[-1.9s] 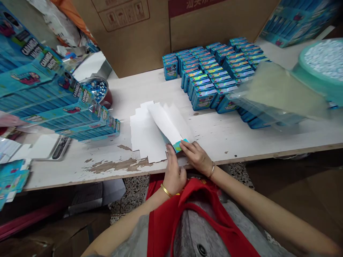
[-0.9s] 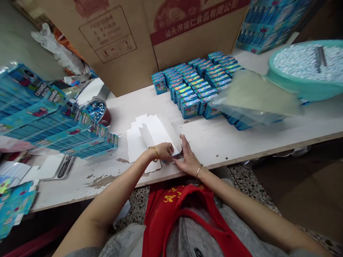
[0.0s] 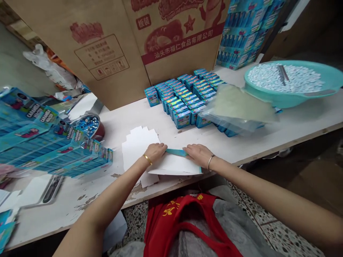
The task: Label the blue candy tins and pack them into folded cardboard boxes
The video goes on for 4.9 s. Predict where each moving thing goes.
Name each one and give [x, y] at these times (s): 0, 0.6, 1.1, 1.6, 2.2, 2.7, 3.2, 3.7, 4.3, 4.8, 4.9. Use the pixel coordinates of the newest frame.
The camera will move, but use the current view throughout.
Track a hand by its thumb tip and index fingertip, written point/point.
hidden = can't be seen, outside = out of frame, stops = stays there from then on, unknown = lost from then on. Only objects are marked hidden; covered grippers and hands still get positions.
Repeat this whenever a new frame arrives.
blue and white cardboard tray box: [176, 162] [177, 162] [181, 151] [182, 153] [183, 154] [182, 154] [184, 157] [189, 159] [193, 158] [191, 155] [189, 156]
left hand: [165, 152]/[165, 151] [166, 150]/[170, 150] [172, 162]/[171, 160] [174, 164]/[173, 163] [173, 164]/[173, 162] [174, 163]/[175, 162] [180, 161]/[185, 157] [179, 174]/[176, 174] [185, 181]/[187, 176] [188, 187]/[191, 173] [185, 181]/[187, 177]
right hand: [187, 155]/[184, 150] [188, 149]/[184, 150] [189, 142]/[186, 135] [194, 161]/[189, 158] [190, 163]/[194, 162] [189, 163]/[195, 163] [197, 158]/[189, 151] [195, 188]/[196, 178] [200, 189]/[199, 181] [197, 175]/[197, 175] [198, 174]/[195, 174]

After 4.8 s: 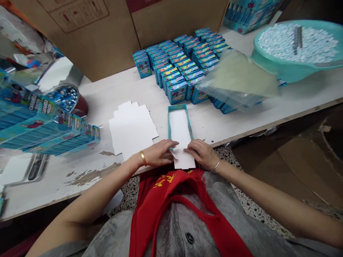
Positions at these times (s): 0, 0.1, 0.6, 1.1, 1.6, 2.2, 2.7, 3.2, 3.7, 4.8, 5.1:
blue and white cardboard tray box: [181, 133] [179, 133] [172, 129] [169, 126] [168, 125] [173, 120] [177, 109] [177, 109] [170, 126] [181, 123] [189, 111]
bunch of blue candy tins: hidden hidden hidden hidden hidden hidden [224, 78] [226, 103] [172, 113] [180, 106] [186, 100]
stack of clear plastic bags: [238, 80] [238, 80] [238, 80] [238, 80] [238, 80] [242, 64] [267, 33] [258, 53] [249, 65] stops
left hand: [176, 163]/[180, 150] [173, 157]/[175, 153] [171, 146]/[173, 145] [173, 144]/[175, 146] [175, 146]/[175, 148] [204, 119]/[206, 114] [240, 96]/[235, 70] [229, 110]/[239, 74] [172, 123]/[183, 91] [172, 116]/[189, 95] [185, 106]/[201, 90]
right hand: [185, 151]/[185, 152] [186, 150]/[184, 151] [186, 151]/[178, 145] [179, 147]/[176, 145] [175, 146]/[178, 144] [230, 91]/[230, 78] [287, 42]/[263, 60] [259, 66]/[246, 72] [179, 131]/[187, 117] [187, 131]/[186, 118] [206, 119]/[206, 111]

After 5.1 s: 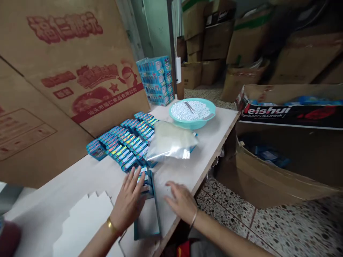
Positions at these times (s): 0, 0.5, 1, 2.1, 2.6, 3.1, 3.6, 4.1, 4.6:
blue and white cardboard tray box: [147, 211] [147, 211] [147, 211] [147, 211] [147, 211] [146, 215] [144, 212] [139, 211] [132, 209]
bunch of blue candy tins: hidden [188, 144] [188, 137] [184, 143] [191, 186] [141, 223] [144, 219] [142, 218] [134, 218]
stack of clear plastic bags: [171, 141] [168, 136] [170, 112] [168, 122] [161, 138] [165, 141] stops
left hand: [143, 194]/[148, 176] [190, 167]/[187, 152] [195, 142]/[182, 130] [190, 152]/[182, 135] [194, 205]/[188, 169] [138, 248]/[141, 194] [141, 244]/[149, 200] [156, 248]/[149, 195] [145, 206]/[144, 183]
right hand: [169, 193]/[166, 183] [186, 137]/[182, 138] [181, 121]/[181, 124] [183, 134]/[175, 130] [170, 146]/[162, 144] [162, 218]/[158, 196] [162, 221]/[155, 199] [155, 163]/[151, 154] [152, 146]/[150, 145]

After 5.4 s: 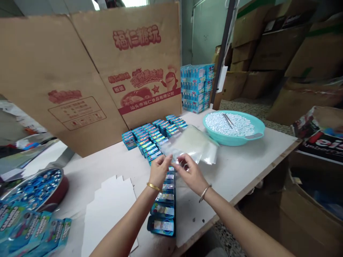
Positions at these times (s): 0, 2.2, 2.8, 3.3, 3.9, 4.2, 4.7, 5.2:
blue and white cardboard tray box: [163, 203] outside outside outside outside outside outside outside
bunch of blue candy tins: [167, 180] outside outside outside outside outside outside outside
bunch of blue candy tins: [162, 213] outside outside outside outside outside outside outside
single clear plastic bag: [180, 150] [146, 230] [143, 221] [143, 220] [136, 210] [131, 202] [123, 207] [119, 208]
left hand: [172, 154]/[168, 167] outside outside outside outside/[108, 254] outside/[101, 253] [109, 217]/[109, 220] [107, 219]/[104, 226]
right hand: [175, 163]/[177, 160] [141, 247]/[131, 236] [136, 242]/[133, 244] [133, 246]/[127, 245] [130, 226]/[121, 225] [129, 217]/[121, 217] [132, 221]/[133, 224] [130, 224]/[129, 231]

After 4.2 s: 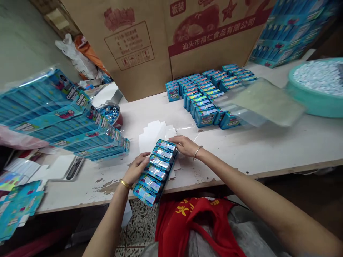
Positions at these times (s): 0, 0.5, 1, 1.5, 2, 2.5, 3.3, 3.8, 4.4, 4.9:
blue and white cardboard tray box: [158, 173] [149, 174] [149, 174] [149, 174] [149, 174] [149, 174] [149, 174] [149, 174] [148, 168] [156, 159]
bunch of blue candy tins: [162, 155] [153, 154] [153, 154] [153, 154] [153, 154] [153, 154] [153, 154] [153, 154] [133, 160] [142, 158]
bunch of blue candy tins: [150, 184] [144, 183] [144, 183] [144, 183] [144, 183] [144, 183] [144, 183] [144, 183] [158, 167] [167, 152]
single clear plastic bag: [176, 134] [170, 135] [168, 134] [168, 139] [168, 137] [166, 139] [157, 148] [154, 158] [150, 166] [157, 157]
left hand: [150, 157]/[155, 156] [157, 139]/[157, 142] [157, 139]/[154, 144] [155, 146]/[153, 150] [151, 147]/[148, 153] [150, 152]/[150, 155] [143, 161]/[144, 165] [139, 178]/[138, 183] [165, 193]/[169, 196] [131, 161]/[132, 166]
right hand: [173, 143]/[167, 142] [178, 145]/[178, 148] [178, 146]/[177, 150] [174, 152]/[175, 158] [176, 156]/[177, 161] [172, 157]/[177, 161] [165, 163]/[168, 169] [168, 178]/[170, 183] [176, 160]/[180, 166] [177, 154]/[184, 160]

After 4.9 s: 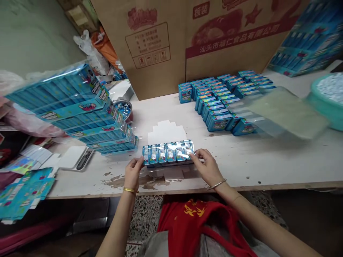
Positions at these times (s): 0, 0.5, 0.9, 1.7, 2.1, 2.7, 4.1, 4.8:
blue and white cardboard tray box: [168, 157] [171, 156] [172, 156] [107, 175] [111, 166] [113, 160] stops
bunch of blue candy tins: [155, 154] [158, 155] [158, 154] [93, 174] [99, 165] [101, 158] stops
bunch of blue candy tins: [181, 151] [183, 150] [185, 150] [120, 167] [123, 160] [124, 154] stops
single clear plastic bag: [168, 155] [171, 154] [172, 154] [109, 171] [112, 163] [113, 157] stops
white cardboard box blank: [167, 136] [167, 136] [167, 136] [167, 136] [167, 136] [168, 152] [185, 152] [194, 151]
left hand: [143, 157]/[143, 161] [148, 156]/[145, 163] [148, 155]/[144, 161] [77, 177]/[75, 181] [87, 166]/[84, 171] [186, 190]/[182, 171] [180, 172]/[180, 176] [195, 173]/[195, 173]
right hand: [190, 154]/[197, 161] [199, 149]/[205, 157] [201, 152]/[207, 158] [123, 165]/[133, 171] [122, 164]/[130, 167] [187, 170]/[182, 158] [213, 176]/[206, 176] [210, 180]/[201, 178]

